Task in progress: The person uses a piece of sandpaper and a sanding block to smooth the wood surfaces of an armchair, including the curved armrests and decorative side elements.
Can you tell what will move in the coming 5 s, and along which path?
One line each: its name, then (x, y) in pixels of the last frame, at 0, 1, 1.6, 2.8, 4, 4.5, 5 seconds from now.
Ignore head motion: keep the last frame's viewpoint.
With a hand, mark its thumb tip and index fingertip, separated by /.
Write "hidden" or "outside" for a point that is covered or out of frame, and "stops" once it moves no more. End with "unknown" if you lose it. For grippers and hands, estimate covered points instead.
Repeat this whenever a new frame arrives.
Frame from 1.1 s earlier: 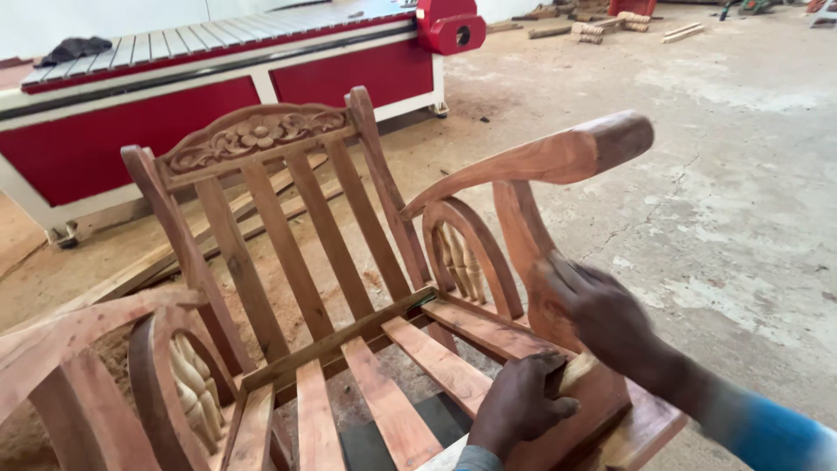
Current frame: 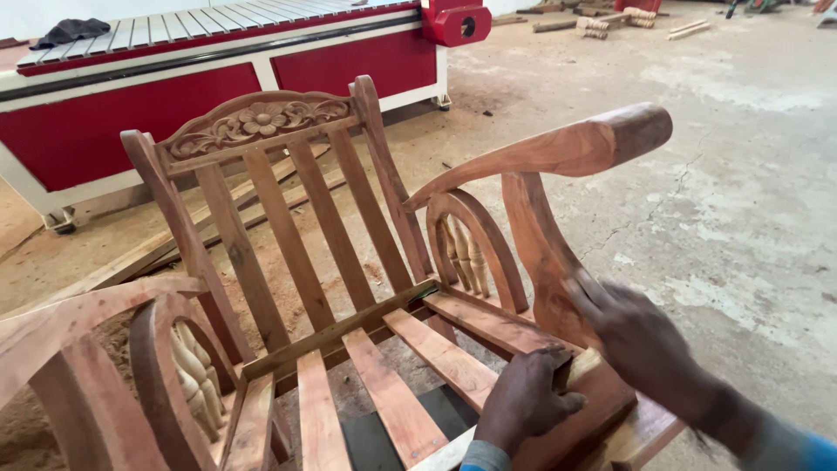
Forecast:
small piece of sandpaper: (579, 280) (577, 285) (539, 242) (533, 214) (580, 289) (621, 359) (623, 377)
left hand: (582, 404)/(564, 376) (583, 363)/(535, 302) (571, 365)/(533, 309) (572, 363)/(543, 312) (573, 352)/(537, 306) (578, 343)/(538, 301) (581, 341)/(539, 300)
right hand: (594, 336)/(569, 279) (590, 302)/(567, 275) (561, 259)/(541, 237) (561, 245)/(533, 219) (603, 305)/(578, 282) (631, 377)/(618, 339) (622, 396)/(609, 375)

